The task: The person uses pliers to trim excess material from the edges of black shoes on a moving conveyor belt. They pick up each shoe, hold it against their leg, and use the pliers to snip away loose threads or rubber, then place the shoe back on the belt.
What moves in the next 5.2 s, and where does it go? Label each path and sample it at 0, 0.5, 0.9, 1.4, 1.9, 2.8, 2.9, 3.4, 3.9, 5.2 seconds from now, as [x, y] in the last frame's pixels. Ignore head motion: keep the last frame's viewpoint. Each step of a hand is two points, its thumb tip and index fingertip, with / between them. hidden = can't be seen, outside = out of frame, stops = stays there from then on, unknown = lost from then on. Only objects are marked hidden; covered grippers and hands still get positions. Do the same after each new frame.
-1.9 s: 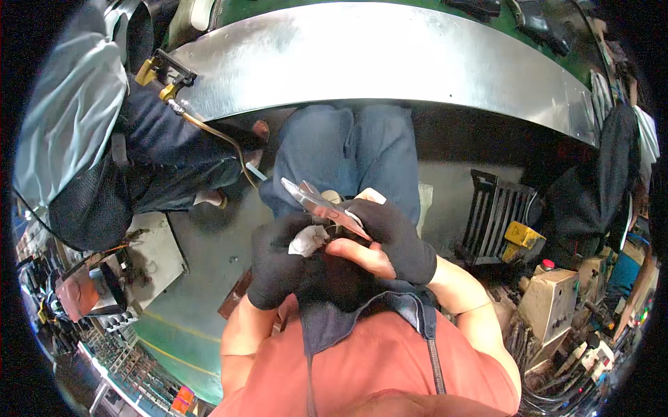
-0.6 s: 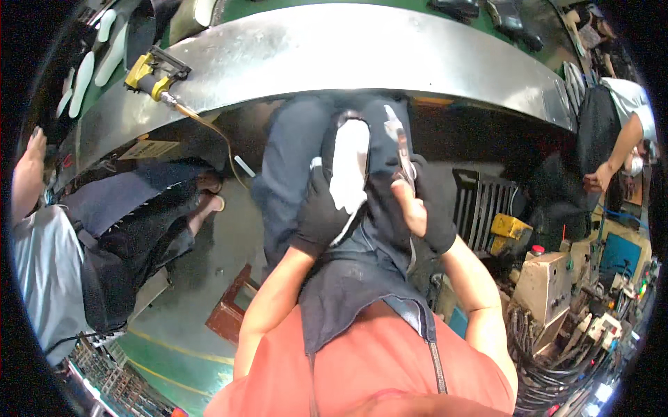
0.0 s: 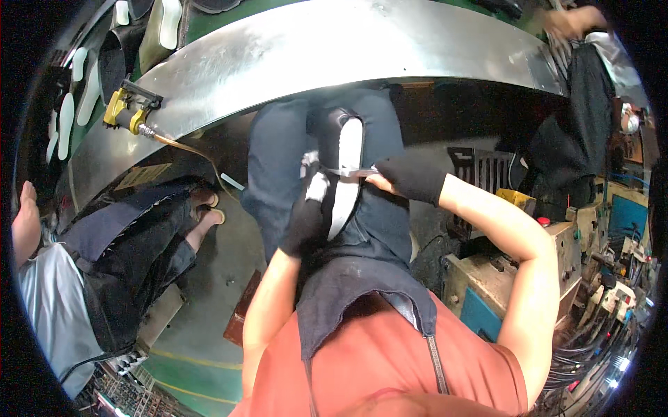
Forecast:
metal lasting pliers: [357, 173] [322, 193] [374, 194] [366, 219] [431, 205] [367, 190] [368, 194] [368, 193] [396, 149] [390, 148]
black ankle boot with white insole: [342, 172] [335, 172] [345, 173] [352, 164] [284, 222] [348, 153] [347, 156] [331, 153] [337, 158] outside
left hand: [337, 197]/[327, 168] [336, 192]/[322, 166] [328, 205]/[337, 203] [355, 220]/[318, 191] [282, 236]/[245, 184] [338, 194]/[335, 184] [336, 195]/[330, 180] [306, 144]/[323, 139] [350, 193]/[330, 159] outside
right hand: [371, 182]/[386, 177] [359, 202]/[371, 188] [387, 204]/[395, 217] [375, 230]/[382, 228] [432, 229]/[433, 238] [381, 198]/[398, 196] [388, 200]/[404, 203] [385, 206]/[393, 203] [412, 167]/[418, 165] [397, 153]/[390, 143]

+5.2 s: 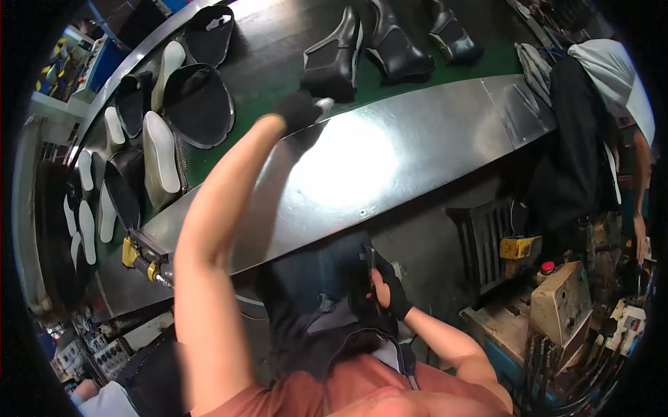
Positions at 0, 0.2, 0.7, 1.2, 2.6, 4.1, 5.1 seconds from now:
metal lasting pliers: [369, 263] [371, 264] [357, 310] [359, 293] [363, 293] [358, 295] [358, 296]
left hand: [327, 105]/[315, 107] [310, 229]/[303, 203] [302, 330]/[287, 310] stops
right hand: [375, 269]/[370, 256] [374, 271]/[370, 258] [364, 322]/[370, 330] [365, 307]/[371, 315] [368, 310]/[362, 302] [363, 311]/[369, 316] [363, 314]/[369, 318]

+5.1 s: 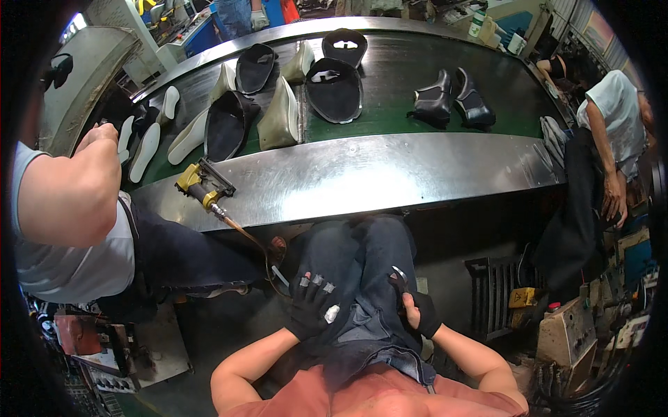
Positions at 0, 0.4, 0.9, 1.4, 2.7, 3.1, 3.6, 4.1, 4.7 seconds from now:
metal lasting pliers: [401, 281] [401, 281] [407, 278] [408, 270] [403, 282] [401, 288] [390, 263] [411, 262] [375, 266]
black ankle boot with white insole: [132, 134] [132, 134] [132, 134] [132, 134] [132, 134] [132, 134] [400, 99] [336, 179] [361, 323]
left hand: [335, 309]/[331, 289] [336, 308]/[331, 289] [338, 308]/[333, 287] [344, 230]/[334, 219] [320, 316]/[324, 293] [320, 312]/[323, 291] [410, 129]/[390, 106] [334, 215]/[342, 214] [344, 351]/[339, 303]
right hand: [404, 296]/[403, 309] [403, 294]/[404, 307] [408, 294]/[399, 282] [411, 286]/[409, 295] [406, 292]/[403, 308] [403, 300]/[399, 312] [393, 272]/[390, 283] [413, 274]/[405, 293] [368, 316]/[365, 280]

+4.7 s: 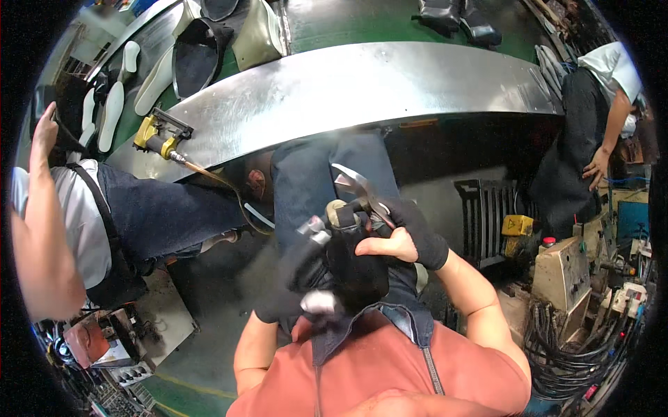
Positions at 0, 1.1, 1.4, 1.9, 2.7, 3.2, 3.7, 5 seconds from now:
metal lasting pliers: [362, 192] [402, 258] [407, 245] [384, 190] [365, 196] [386, 219] [378, 208] [382, 219]
black ankle boot with white insole: [353, 255] [349, 236] [355, 237] [345, 211] [350, 209] [351, 214] [350, 207] [358, 184]
left hand: [335, 297]/[324, 239] [352, 246]/[343, 225] [323, 205]/[337, 200] [339, 222]/[317, 196] [338, 201]/[327, 187] [341, 237]/[346, 229] [365, 248]/[337, 219] [353, 209]/[331, 188]
right hand: [359, 254]/[352, 209] [375, 301]/[381, 251] [379, 270]/[391, 232] [395, 207]/[400, 214] [382, 203]/[398, 201] [394, 234]/[402, 242] [387, 224]/[395, 229] [389, 221]/[407, 217]

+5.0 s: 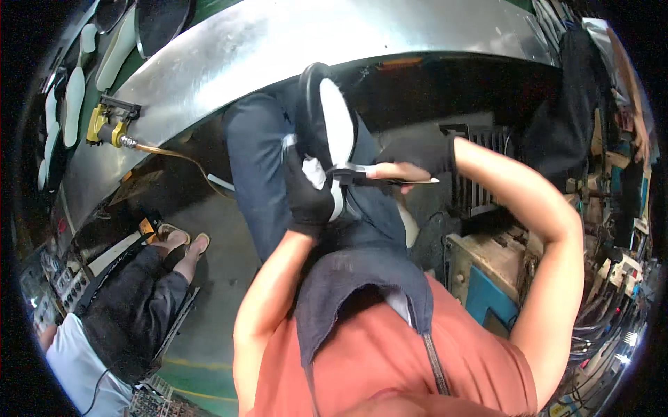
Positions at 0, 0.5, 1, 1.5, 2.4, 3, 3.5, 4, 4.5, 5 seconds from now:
metal lasting pliers: [360, 175] [347, 190] [352, 140] [353, 134] [370, 121] [368, 125] [368, 135] [362, 127] stops
black ankle boot with white insole: [328, 136] [319, 145] [324, 150] [335, 148] outside outside stops
left hand: [326, 164]/[298, 143] [291, 134]/[304, 125] [321, 157]/[310, 127] [348, 164]/[316, 121] outside [312, 98]/[302, 88] [308, 185]/[287, 155] [301, 184]/[284, 156] stops
right hand: [370, 178]/[390, 171] [362, 201]/[376, 195] [372, 158]/[385, 157] [371, 153]/[379, 160] [378, 126]/[370, 127] [376, 132]/[367, 133] [369, 144]/[362, 151] [362, 137]/[364, 138] [364, 138]/[364, 133] [363, 134]/[363, 145]

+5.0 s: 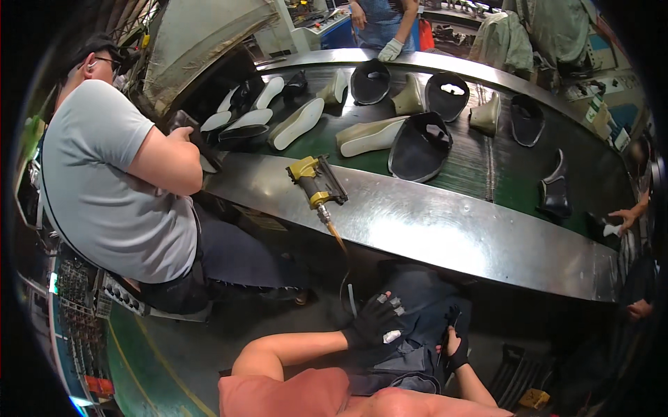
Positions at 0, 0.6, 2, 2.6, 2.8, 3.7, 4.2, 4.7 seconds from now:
metal lasting pliers: [453, 319] [451, 320] [450, 322] [449, 321] [447, 320] [445, 326] [439, 323] [467, 332]
black ankle boot with white insole: [194, 141] [194, 141] [194, 141] [194, 141] [194, 141] [482, 162] [486, 163] [416, 240]
left hand: [398, 331]/[402, 310] [396, 333]/[399, 312] [394, 333]/[397, 312] [392, 334]/[396, 313] [391, 335]/[394, 313] [486, 185]/[478, 156] [495, 168]/[488, 155] [405, 238]/[402, 213]
right hand: [451, 325]/[445, 333] [449, 327]/[443, 332] [446, 328]/[445, 328] [446, 326]/[436, 335] [443, 327]/[434, 336] [442, 332]/[432, 338] [435, 334]/[427, 337] [461, 339]/[443, 350]

